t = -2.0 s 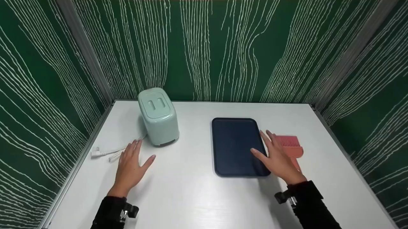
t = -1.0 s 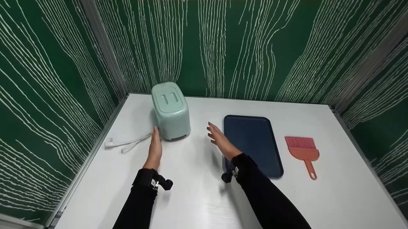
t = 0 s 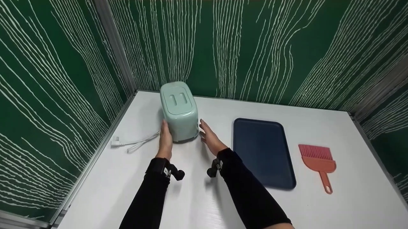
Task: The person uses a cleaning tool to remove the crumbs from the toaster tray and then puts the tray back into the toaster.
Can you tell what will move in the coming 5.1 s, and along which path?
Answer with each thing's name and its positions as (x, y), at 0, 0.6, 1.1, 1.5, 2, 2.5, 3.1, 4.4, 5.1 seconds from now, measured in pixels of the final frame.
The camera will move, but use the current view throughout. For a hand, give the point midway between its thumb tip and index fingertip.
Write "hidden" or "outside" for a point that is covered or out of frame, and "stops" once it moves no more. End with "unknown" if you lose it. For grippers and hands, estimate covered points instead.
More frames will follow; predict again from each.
mint green toaster: (180, 112) (179, 111) (180, 113) (182, 115) (186, 120) (191, 126) (196, 134) (196, 126) (197, 123)
left hand: (172, 118) (172, 117) (174, 117) (175, 120) (179, 125) (184, 132) (188, 140) (194, 139) (195, 136)
right hand: (210, 119) (207, 118) (208, 119) (210, 122) (214, 128) (219, 136) (225, 146) (229, 145) (216, 152)

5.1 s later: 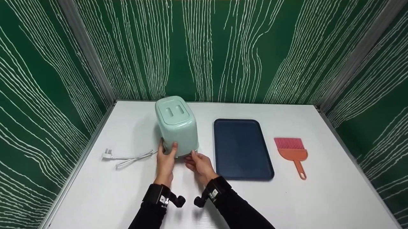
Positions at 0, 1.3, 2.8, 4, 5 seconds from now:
metal crumb tray: hidden (186, 156) (186, 158) (189, 163) (190, 169)
right hand: (198, 152) (199, 153) (199, 162) (207, 174) (211, 185)

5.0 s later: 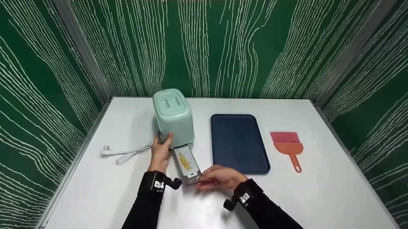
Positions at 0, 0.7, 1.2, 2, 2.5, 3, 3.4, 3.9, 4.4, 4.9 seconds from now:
metal crumb tray: (187, 164) (190, 173) (194, 173) (204, 164) (214, 152) (214, 143) (213, 138) stops
left hand: (173, 131) (173, 131) (171, 134) (172, 141) (180, 151) (208, 155) (216, 150) stops
right hand: (208, 179) (215, 187) (220, 188) (229, 181) (233, 172) (226, 162) (223, 157) (220, 154) (218, 155) (216, 157)

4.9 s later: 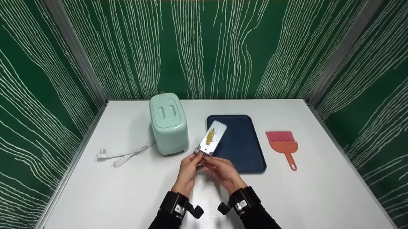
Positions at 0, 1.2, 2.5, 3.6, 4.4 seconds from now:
metal crumb tray: (211, 138) (211, 143) (210, 147) (216, 153) (216, 153)
left hand: (212, 152) (207, 151) (203, 153) (207, 154) (207, 154)
right hand: (213, 157) (263, 142) (301, 160) (298, 161) (299, 155)

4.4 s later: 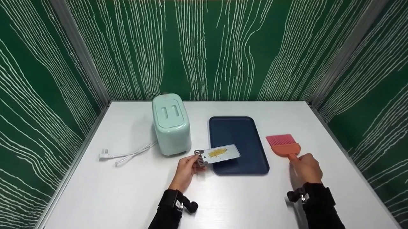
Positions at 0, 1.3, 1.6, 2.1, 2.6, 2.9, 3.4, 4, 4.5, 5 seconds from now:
metal crumb tray: (219, 154) (219, 155) (219, 155) (219, 155) (219, 156) (217, 158) (211, 161) (212, 161) (209, 158) (211, 156)
orange brush with pink bristles: (286, 148) (288, 141) (292, 135) (272, 131) (238, 137) (227, 141) (224, 147) (226, 147) (231, 147) (236, 147)
right hand: (302, 157) (310, 137) (313, 133) (299, 127) (266, 132) (254, 134) (250, 138) (252, 139) (257, 139) (262, 139)

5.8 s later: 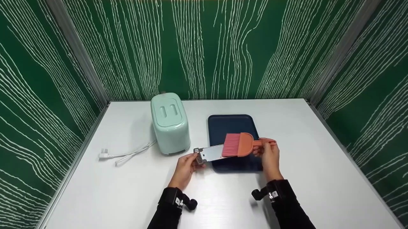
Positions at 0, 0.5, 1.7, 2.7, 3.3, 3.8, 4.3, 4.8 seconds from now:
metal crumb tray: (215, 153) (217, 152) (217, 151) (213, 154) (214, 156) (204, 154) (212, 152) (215, 152)
orange brush with pink bristles: (244, 144) (249, 144) (265, 147) (239, 141) (222, 142) (227, 146) (238, 146) (245, 146)
right hand: (270, 139) (275, 139) (293, 142) (266, 136) (249, 137) (252, 138) (264, 138) (271, 140)

